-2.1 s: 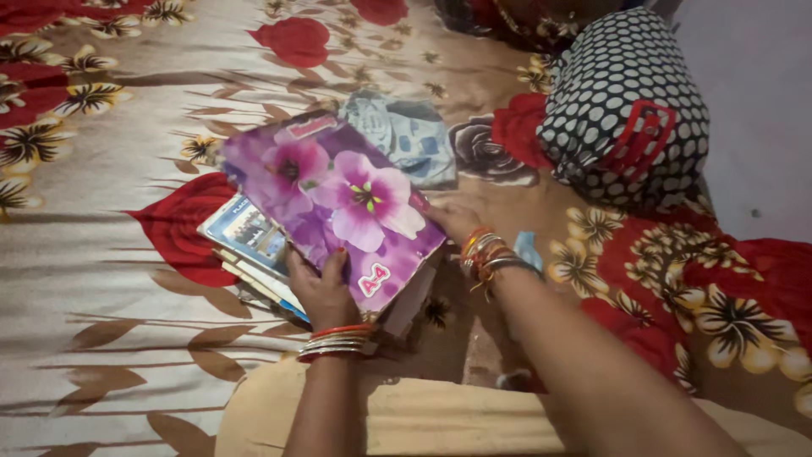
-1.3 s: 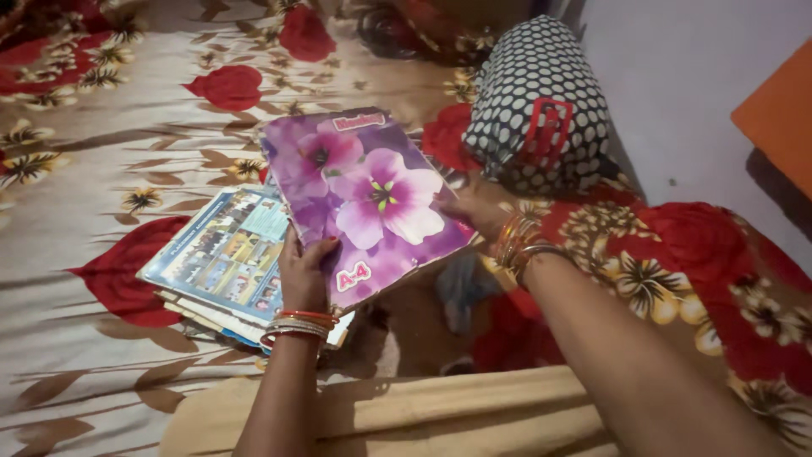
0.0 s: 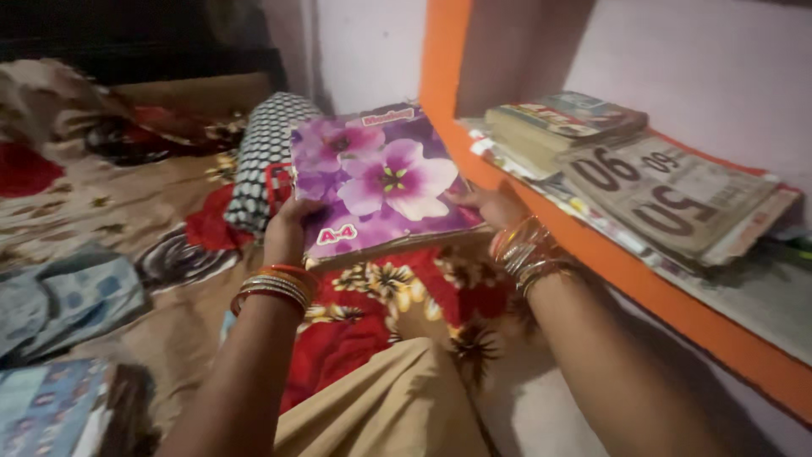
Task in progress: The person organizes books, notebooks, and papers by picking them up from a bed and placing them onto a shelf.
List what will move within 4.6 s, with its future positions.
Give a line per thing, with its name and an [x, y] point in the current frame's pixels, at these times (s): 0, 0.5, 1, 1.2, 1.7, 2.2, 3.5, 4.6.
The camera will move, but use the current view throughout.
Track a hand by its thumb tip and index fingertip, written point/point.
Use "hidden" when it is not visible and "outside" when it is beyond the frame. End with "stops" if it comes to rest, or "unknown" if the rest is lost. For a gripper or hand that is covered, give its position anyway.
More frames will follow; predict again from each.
purple flower-cover notebook: [383, 180] [526, 130] [632, 138] [660, 149] [677, 167] [681, 176] [666, 176] [665, 180]
left hand: [312, 198]/[322, 188] [447, 148]/[452, 141] [558, 157]/[537, 138] [585, 163]/[562, 140] [595, 170]/[585, 155] [638, 220]/[598, 173] [621, 191]/[594, 138] [583, 159]/[572, 148]
right hand: [448, 192]/[462, 156] [586, 156]/[579, 159] [688, 166]/[686, 173] [708, 174]/[711, 184] [720, 200]/[719, 214] [709, 209]/[714, 216] [615, 151]/[607, 133] [614, 143]/[611, 150]

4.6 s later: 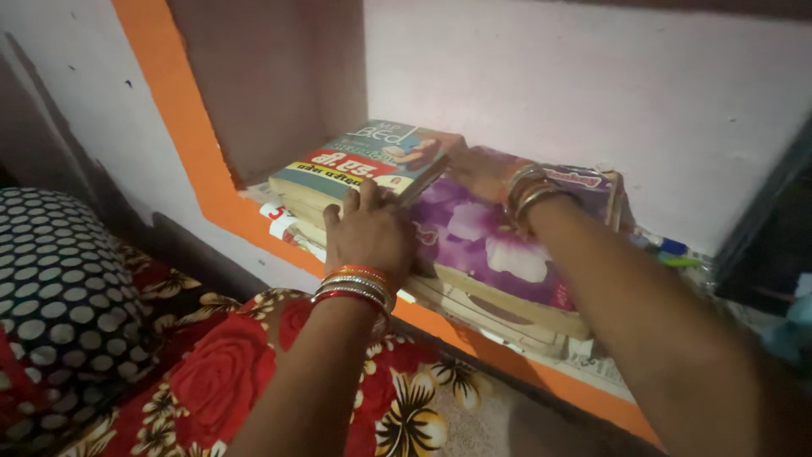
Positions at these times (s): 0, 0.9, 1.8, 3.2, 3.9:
left hand: [408, 226]/[395, 207] [216, 271]/[189, 236] outside outside outside
right hand: [454, 175]/[456, 181] [233, 252]/[261, 207] outside outside outside

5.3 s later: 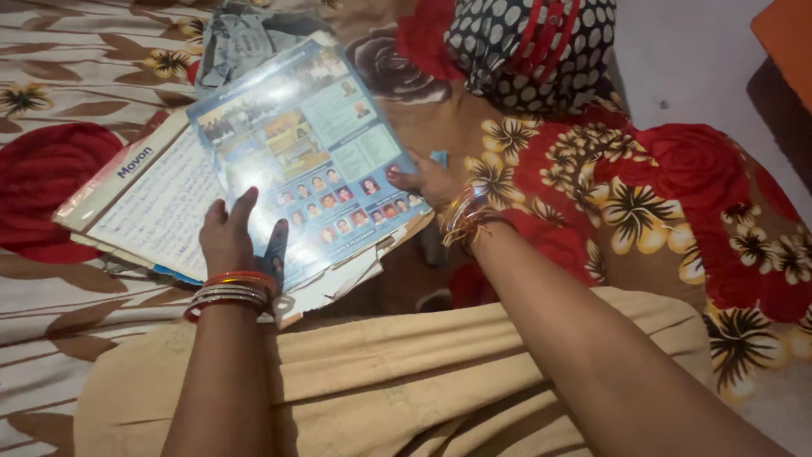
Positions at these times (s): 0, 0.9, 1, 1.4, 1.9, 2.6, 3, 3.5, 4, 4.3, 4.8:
blue notebook with photo-covered cover: [307, 163] [296, 194] [297, 193] [294, 196] [277, 174] [254, 181] [251, 171] [246, 174] [294, 188] [303, 190] [321, 180]
left hand: [251, 198]/[241, 198] [260, 212]/[242, 195] [250, 200]/[244, 188] [248, 203]/[251, 190] [193, 205]/[234, 172] [231, 228]/[247, 224] [260, 218]/[271, 214] [246, 218]/[250, 210] [216, 221]/[230, 234] [283, 220]/[266, 236] [288, 221]/[275, 210]
right hand: [387, 178]/[385, 153] [368, 190]/[390, 191] [375, 181]/[384, 193] [381, 190]/[378, 196] [379, 196]/[376, 213] [339, 210]/[353, 223] [319, 217]/[335, 216] [316, 207]/[316, 205] [378, 207]/[374, 203] [383, 197]/[380, 192] [403, 188]/[405, 175]

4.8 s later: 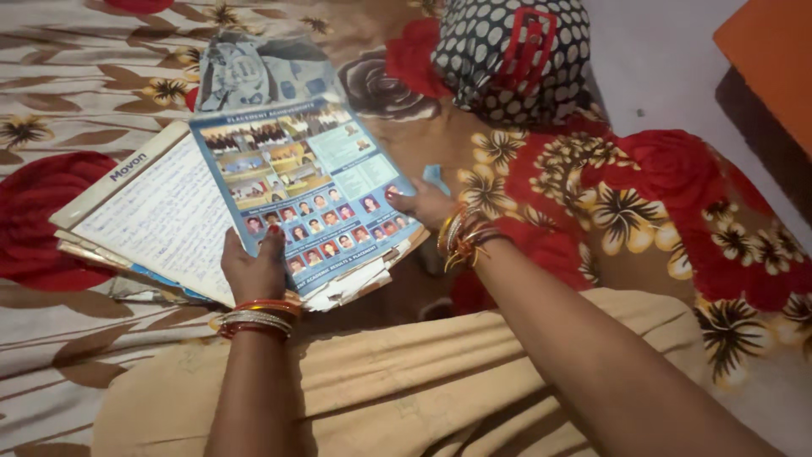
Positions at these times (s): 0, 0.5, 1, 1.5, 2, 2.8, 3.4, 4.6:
blue notebook with photo-covered cover: [304, 190] [335, 168] [396, 141] [581, 82] outside outside outside outside
left hand: [276, 232]/[263, 223] [288, 217]/[279, 205] [329, 186]/[321, 164] [490, 108]/[488, 85] [719, 80]/[715, 79] outside outside outside
right hand: [385, 197]/[387, 185] [427, 190]/[412, 174] [487, 179]/[469, 157] [688, 151]/[661, 128] outside outside outside outside

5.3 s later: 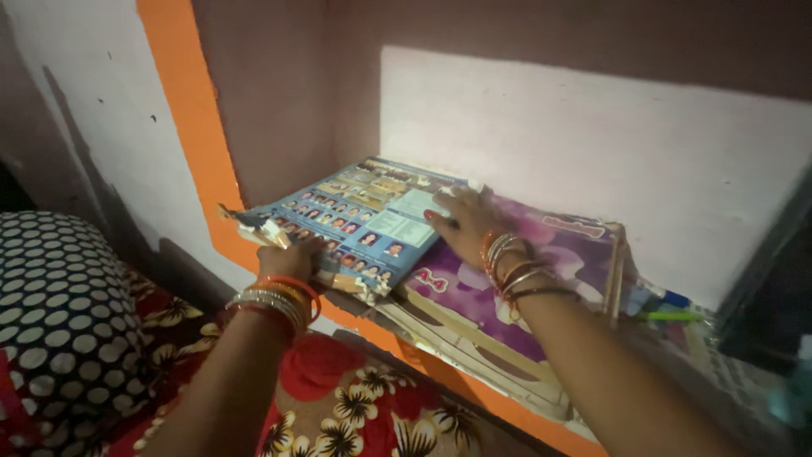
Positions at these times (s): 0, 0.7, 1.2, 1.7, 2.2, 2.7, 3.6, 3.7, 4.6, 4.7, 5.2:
blue notebook with photo-covered cover: [362, 218] [448, 266] [496, 275] [502, 279] [505, 276] [507, 279] [512, 278] [510, 279] stops
left hand: [319, 237]/[311, 244] [411, 291]/[373, 304] [464, 296]/[431, 313] [464, 336]/[437, 282] [453, 313]/[416, 268] [446, 292]/[401, 245] [455, 285]/[433, 273] [456, 285]/[428, 271] [203, 362]/[219, 329] [163, 390]/[183, 356] outside
right hand: [428, 218]/[438, 201] [482, 220]/[500, 213] [468, 223]/[478, 213] [445, 213]/[450, 197] [429, 209]/[420, 198] [432, 213]/[423, 194] [424, 218]/[422, 209] [423, 227]/[410, 204] [297, 331]/[305, 275] [243, 372]/[238, 299] outside/[3, 456]

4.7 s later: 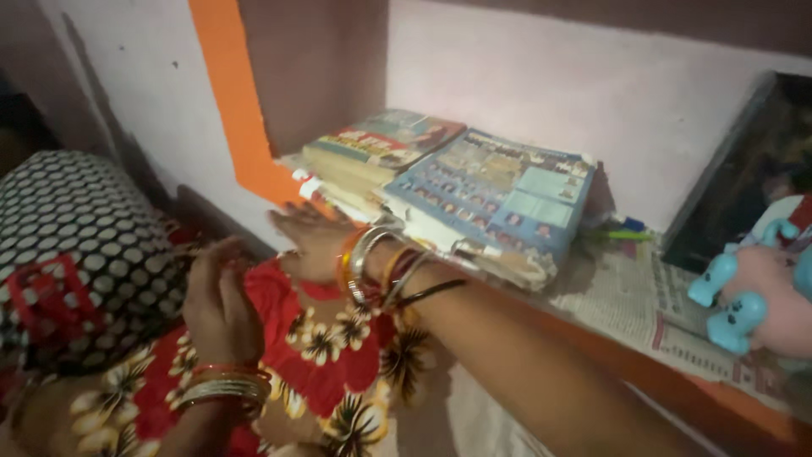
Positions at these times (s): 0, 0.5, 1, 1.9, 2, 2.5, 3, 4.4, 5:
left hand: [228, 267]/[238, 246] [49, 378]/[61, 353] outside outside outside outside outside outside outside
right hand: [282, 268]/[272, 213] [115, 401]/[87, 333] outside outside outside outside outside outside outside

